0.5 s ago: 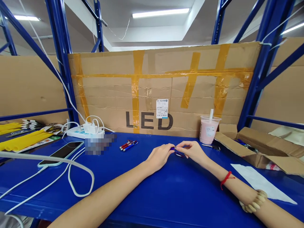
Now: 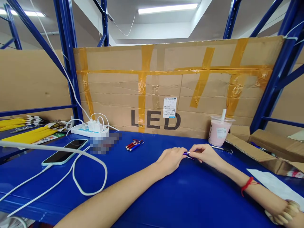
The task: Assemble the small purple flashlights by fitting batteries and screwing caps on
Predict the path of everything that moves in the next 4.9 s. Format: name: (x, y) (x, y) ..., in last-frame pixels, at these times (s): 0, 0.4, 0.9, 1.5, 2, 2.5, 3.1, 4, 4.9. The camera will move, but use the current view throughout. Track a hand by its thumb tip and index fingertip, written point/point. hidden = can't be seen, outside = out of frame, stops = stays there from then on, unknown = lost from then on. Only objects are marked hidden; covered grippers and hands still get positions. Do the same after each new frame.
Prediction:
right hand: (187, 153)/(189, 155) (191, 158)/(194, 160) (189, 156)/(193, 159) (188, 154)/(190, 157) (187, 154)/(190, 157) (191, 158)/(192, 163) (189, 157)/(188, 163) (186, 151)/(184, 154) (185, 152)/(184, 155)

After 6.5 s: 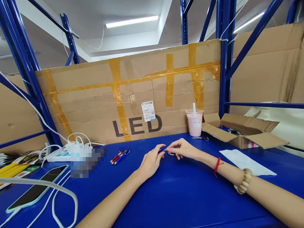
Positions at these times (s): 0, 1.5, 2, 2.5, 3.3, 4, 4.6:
small silver flashlight cap: (165, 150) (192, 180) (180, 164) (175, 162) hidden hidden hidden
left hand: (163, 152)/(166, 147) (162, 152)/(165, 151) (163, 153)/(166, 153) stops
right hand: (165, 149)/(166, 153) (172, 167)/(169, 165) (179, 176)/(173, 171) (171, 170)/(166, 165) (173, 153)/(169, 153) (171, 148)/(168, 147) (173, 146)/(169, 148)

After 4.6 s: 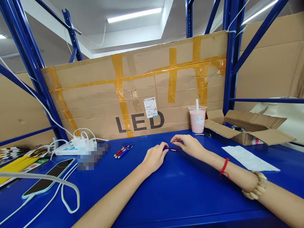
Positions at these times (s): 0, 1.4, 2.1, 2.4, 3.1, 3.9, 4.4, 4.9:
small silver flashlight cap: hidden hidden (167, 146) (167, 146) (171, 148) stops
left hand: (167, 149)/(169, 148) (167, 148)/(167, 146) (166, 148)/(166, 146) (167, 149)/(167, 147) (169, 151)/(170, 151) (170, 151)/(172, 151) (170, 153)/(174, 155) (169, 151)/(172, 153)
right hand: (175, 142)/(171, 143) (171, 143)/(172, 142) (168, 145)/(168, 146) (168, 145)/(168, 146) (171, 149)/(171, 150) (171, 150)/(173, 151) (171, 153)/(174, 154) (168, 150)/(174, 158)

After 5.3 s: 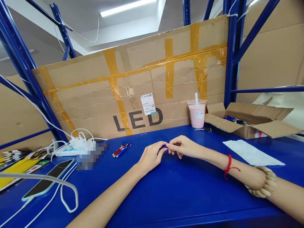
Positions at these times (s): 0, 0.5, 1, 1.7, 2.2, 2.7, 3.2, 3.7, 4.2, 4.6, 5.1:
left hand: (166, 147)/(170, 148) (164, 144)/(168, 144) (165, 147)/(169, 148) (166, 150)/(167, 149) (165, 149)/(168, 147) (162, 144)/(166, 142) (165, 147)/(168, 146) (166, 150)/(166, 151) (165, 149)/(169, 148) (163, 146)/(166, 147) (167, 150)/(170, 151)
right hand: (164, 146)/(171, 154) (166, 145)/(168, 143) (168, 142)/(169, 148) (169, 146)/(170, 149) (166, 147)/(170, 151) (165, 143)/(166, 142) (168, 144)/(168, 145) (167, 148)/(169, 150) (165, 147)/(168, 150) (166, 145)/(166, 145) (168, 149)/(170, 148)

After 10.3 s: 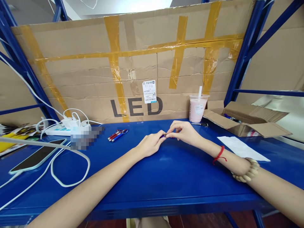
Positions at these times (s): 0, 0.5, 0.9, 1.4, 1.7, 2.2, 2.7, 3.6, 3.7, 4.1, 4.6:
purple flashlight body: (163, 136) (164, 134) (164, 134) (164, 136) (163, 135) (162, 132) (162, 132) (156, 143) (156, 144) (156, 142) (153, 140)
small silver flashlight cap: (166, 136) (166, 133) (167, 134) (167, 136) (165, 135) (165, 133) (166, 131) (160, 141) (160, 142) (159, 141) (158, 139)
left hand: (165, 137)/(166, 140) (165, 136)/(168, 136) (165, 136)/(167, 137) (165, 139)/(168, 138) (163, 137)/(166, 136) (161, 133)/(166, 132) (162, 133)/(164, 137) (157, 144)/(159, 147) (157, 144)/(160, 147) (157, 143)/(160, 145) (156, 141)/(159, 143)
right hand: (165, 135)/(167, 135) (165, 134)/(167, 134) (166, 134)/(168, 134) (165, 137)/(168, 137) (163, 135)/(165, 139) (164, 129)/(163, 134) (166, 132)/(165, 130) (159, 144)/(163, 145) (158, 144)/(163, 146) (157, 142)/(162, 142) (158, 139)/(159, 139)

